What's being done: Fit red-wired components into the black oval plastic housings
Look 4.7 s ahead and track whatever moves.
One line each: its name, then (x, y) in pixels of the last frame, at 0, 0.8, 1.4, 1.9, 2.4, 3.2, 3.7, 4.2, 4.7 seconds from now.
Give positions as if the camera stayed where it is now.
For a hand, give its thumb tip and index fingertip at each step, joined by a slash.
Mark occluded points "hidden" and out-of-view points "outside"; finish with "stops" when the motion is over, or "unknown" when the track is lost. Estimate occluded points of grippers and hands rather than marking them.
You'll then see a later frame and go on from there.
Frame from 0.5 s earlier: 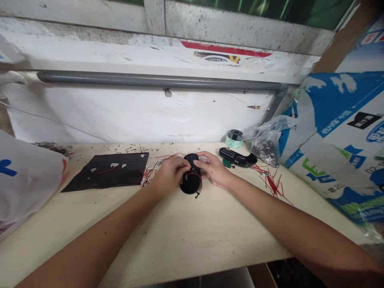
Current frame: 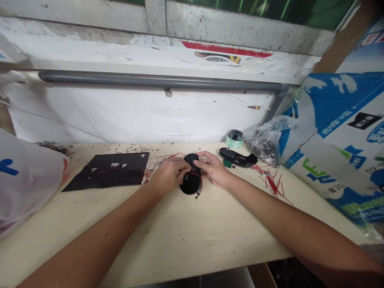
left hand: (188, 168)/(191, 172) (186, 168)/(190, 171) (187, 168)/(189, 177) (188, 169)/(191, 173) (191, 162)/(190, 163) (191, 169)/(191, 169) (188, 163)/(189, 160) (183, 158)/(180, 156) (191, 166)/(191, 168)
right hand: (193, 161)/(195, 157) (193, 161)/(195, 157) (192, 160)/(196, 158) (193, 160)/(196, 157) (197, 158)/(196, 152) (193, 171)/(191, 155) stops

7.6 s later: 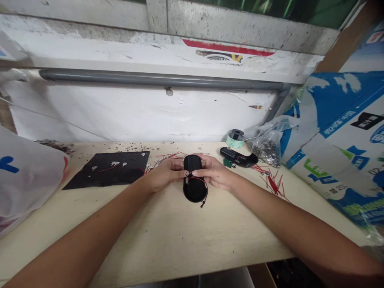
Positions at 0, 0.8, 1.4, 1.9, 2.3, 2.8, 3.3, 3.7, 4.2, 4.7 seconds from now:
black oval plastic housing: (194, 178) (195, 178) (195, 178) (195, 177) (194, 179) (196, 170) (195, 165) (196, 166) (195, 168) (195, 169)
red-wired component: (203, 182) (204, 182) (205, 182) (205, 181) (203, 182) (202, 175) (196, 173) (199, 173) (198, 176) (198, 176)
left hand: (191, 175)/(197, 169) (192, 177)/(197, 172) (195, 177)/(198, 172) (193, 175)/(197, 171) (194, 177)/(197, 173) (186, 159)/(184, 153) (188, 165)/(193, 163) (191, 167)/(195, 165) (190, 166)/(194, 167) (191, 167)/(193, 168)
right hand: (193, 174)/(189, 159) (193, 175)/(188, 161) (194, 176)/(188, 163) (194, 175)/(188, 161) (193, 176)/(187, 162) (198, 160)/(195, 156) (198, 157)/(201, 141) (198, 157)/(200, 142) (197, 158)/(198, 146) (196, 158)/(195, 150)

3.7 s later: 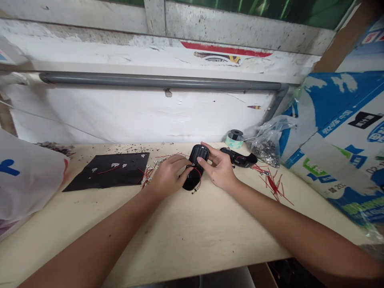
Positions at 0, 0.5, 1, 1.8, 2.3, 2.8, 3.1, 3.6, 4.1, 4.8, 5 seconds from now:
black oval plastic housing: (195, 166) (194, 169) (195, 170) (194, 170) (193, 172) (193, 172) (194, 173) (194, 174) (198, 170) (197, 175) (197, 175)
red-wired component: (199, 174) (197, 176) (197, 176) (197, 177) (197, 177) (197, 177) (197, 178) (198, 179) (206, 174) (206, 178) (206, 178)
left hand: (190, 168)/(194, 166) (190, 166)/(194, 167) (190, 168)/(193, 169) (188, 165)/(193, 169) (189, 166)/(193, 171) (188, 168)/(189, 174) (184, 169)/(188, 175) (186, 171)/(190, 178) (191, 162)/(193, 164) (195, 173)/(197, 169) (196, 174)/(197, 169)
right hand: (197, 158)/(199, 142) (196, 159)/(197, 147) (195, 159)/(195, 151) (196, 160)/(194, 153) (196, 160)/(194, 154) (195, 161)/(193, 158) (195, 161)/(193, 155) (195, 162)/(193, 158) (197, 158)/(194, 156) (195, 172)/(188, 160) (195, 173)/(188, 160)

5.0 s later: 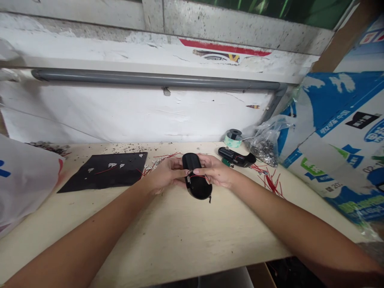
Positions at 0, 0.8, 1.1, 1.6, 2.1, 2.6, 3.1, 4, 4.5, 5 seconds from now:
black oval plastic housing: (196, 175) (195, 177) (195, 177) (194, 176) (194, 176) (194, 177) (193, 178) (193, 167) (202, 156) (202, 158)
red-wired component: (205, 178) (204, 179) (204, 180) (204, 179) (203, 179) (204, 180) (203, 180) (196, 173) (198, 163) (201, 162)
left hand: (195, 174)/(196, 168) (195, 175)/(197, 169) (194, 174)/(196, 170) (194, 173)/(195, 170) (191, 173)/(193, 170) (192, 174)/(194, 168) (190, 175)/(192, 171) (186, 163)/(190, 160) (198, 178)/(205, 170) (196, 171)/(196, 166)
right hand: (194, 173)/(187, 160) (192, 174)/(187, 162) (192, 175)/(186, 163) (191, 174)/(187, 164) (192, 173)/(185, 161) (191, 174)/(186, 163) (191, 175)/(184, 163) (194, 157)/(194, 154) (202, 150)/(202, 149) (204, 149)/(204, 148)

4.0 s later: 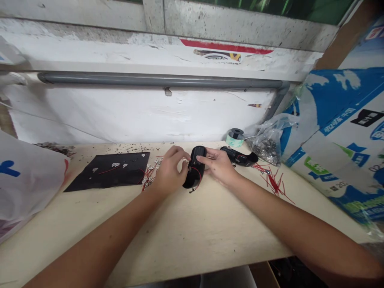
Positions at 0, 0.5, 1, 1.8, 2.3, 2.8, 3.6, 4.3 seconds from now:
black oval plastic housing: (195, 166) (203, 155) (204, 158) (203, 158) (195, 166) (197, 165) (197, 164) (194, 169)
red-wired component: (198, 173) (199, 162) (203, 162) (181, 163) (190, 167) (191, 167) (192, 164) (189, 180)
left hand: (187, 162)/(192, 160) (200, 178)/(207, 170) (198, 170)/(198, 165) (183, 159)/(183, 159) (189, 163)/(193, 164) (192, 168)/(195, 169) (189, 163)/(194, 164) (193, 163)/(193, 166)
right hand: (196, 157)/(195, 153) (204, 150)/(204, 149) (205, 149)/(206, 147) (205, 149)/(205, 147) (195, 155)/(195, 151) (197, 155)/(198, 149) (198, 155)/(197, 148) (194, 159)/(191, 157)

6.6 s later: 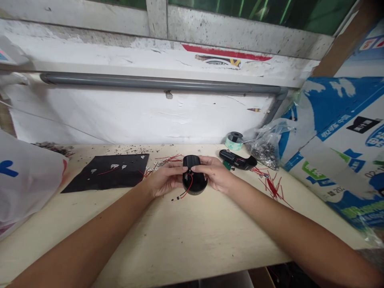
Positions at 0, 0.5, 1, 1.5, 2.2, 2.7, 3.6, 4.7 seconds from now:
black oval plastic housing: (194, 174) (193, 167) (194, 166) (192, 167) (191, 170) (196, 168) (191, 176) (192, 172)
red-wired component: (190, 184) (184, 174) (187, 171) (185, 171) (184, 177) (193, 180) (185, 192) (190, 173)
left hand: (187, 169)/(190, 168) (187, 160)/(185, 160) (191, 164)/(189, 168) (189, 164)/(186, 167) (191, 165)/(188, 170) (190, 159)/(191, 160) (194, 172)/(196, 167) (192, 171)/(195, 163)
right hand: (191, 169)/(188, 161) (197, 157)/(198, 148) (196, 159)/(200, 144) (195, 159)/(199, 145) (194, 161)/(196, 149) (198, 158)/(195, 157) (192, 165)/(190, 156) (192, 161)/(193, 152)

